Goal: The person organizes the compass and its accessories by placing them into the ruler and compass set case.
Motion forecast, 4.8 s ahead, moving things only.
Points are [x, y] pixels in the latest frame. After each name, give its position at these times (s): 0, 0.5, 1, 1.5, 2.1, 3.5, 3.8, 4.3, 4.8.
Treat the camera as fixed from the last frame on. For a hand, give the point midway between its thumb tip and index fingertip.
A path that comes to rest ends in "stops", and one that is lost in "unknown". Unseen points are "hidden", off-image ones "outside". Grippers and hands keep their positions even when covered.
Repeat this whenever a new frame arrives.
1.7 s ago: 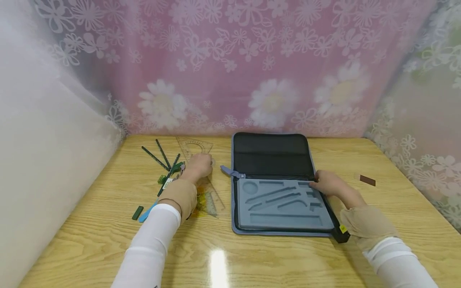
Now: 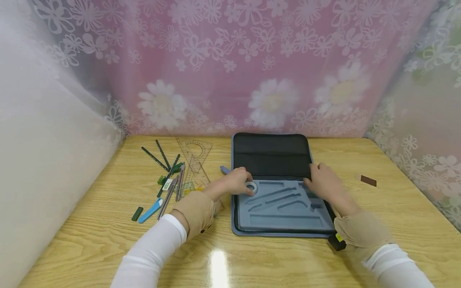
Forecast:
silver metal compass: [180, 182] [180, 182] [180, 182] [180, 182] [180, 182] hidden [179, 175] [199, 168] [244, 178]
left hand: [258, 187] [257, 188] [254, 187] [252, 187] [234, 176] [191, 175] [192, 169] [208, 164] [247, 177]
right hand: [304, 175] [259, 187] [259, 187] [258, 187] [290, 181] [321, 188] stops

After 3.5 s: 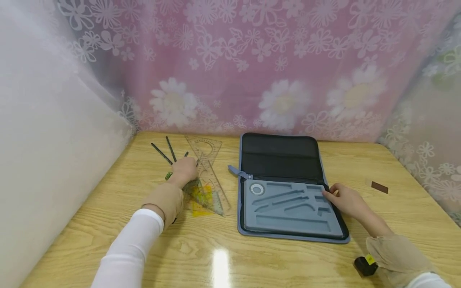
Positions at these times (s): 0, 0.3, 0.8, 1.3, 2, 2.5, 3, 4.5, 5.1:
silver metal compass: hidden [187, 172] [207, 166] [252, 178] [287, 200] [292, 201] [294, 201] [282, 204] [282, 204]
left hand: [199, 173] [199, 167] [216, 163] [255, 178] [286, 200] [292, 202] [293, 202] [225, 170] [185, 177]

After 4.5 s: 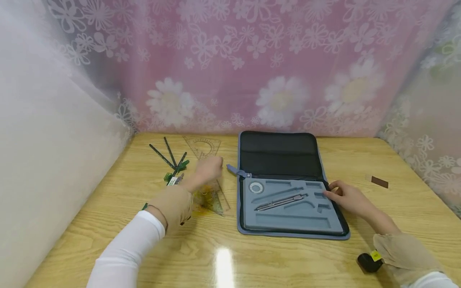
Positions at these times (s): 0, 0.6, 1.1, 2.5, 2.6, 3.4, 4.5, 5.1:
silver metal compass: [171, 195] [171, 195] [169, 197] [182, 183] [186, 181] [236, 177] [281, 186] [282, 195]
left hand: [223, 169] [184, 177] [184, 180] [193, 173] [196, 173] [248, 169] [293, 182] [297, 189]

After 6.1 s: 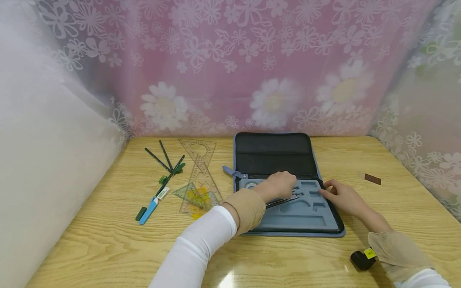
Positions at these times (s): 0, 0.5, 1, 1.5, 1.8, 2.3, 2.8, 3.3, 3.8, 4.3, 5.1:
dark green pencil: [171, 176] [171, 176] [171, 176] [171, 176] [171, 176] [173, 172] [175, 171] [181, 163] [231, 165] [273, 182] [292, 210]
left hand: [293, 192] [290, 191] [255, 168] [203, 153] [183, 161] [178, 170] [178, 170] [187, 167] [232, 169] [272, 188] [284, 213]

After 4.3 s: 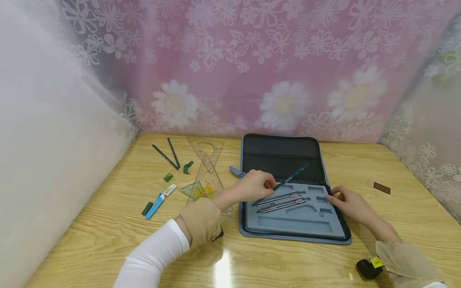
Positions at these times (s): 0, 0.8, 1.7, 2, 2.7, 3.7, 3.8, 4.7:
dark green pencil: [280, 185] [298, 215] [295, 227] [294, 228] stops
left hand: [279, 191] [290, 216] [286, 219] [287, 223] [280, 221] [262, 204] [249, 191] [175, 162]
right hand: [332, 194] [333, 194] [319, 227] [320, 228] [324, 229] [325, 231] stops

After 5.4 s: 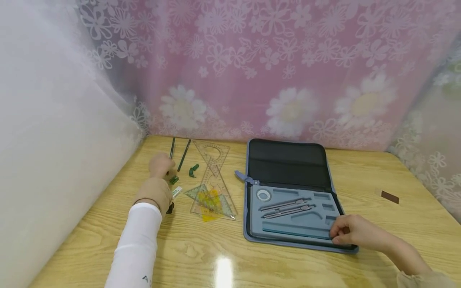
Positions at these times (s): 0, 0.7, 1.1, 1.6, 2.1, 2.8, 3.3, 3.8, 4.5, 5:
dark green pencil: [171, 156] [238, 152] [289, 197] [314, 232] [310, 231] [309, 231] [311, 232] [307, 232] [304, 232] [301, 230]
left hand: [175, 165] [229, 168] [264, 201] [284, 226] [282, 226] [284, 228] [290, 233] [285, 235] [282, 231] [275, 227]

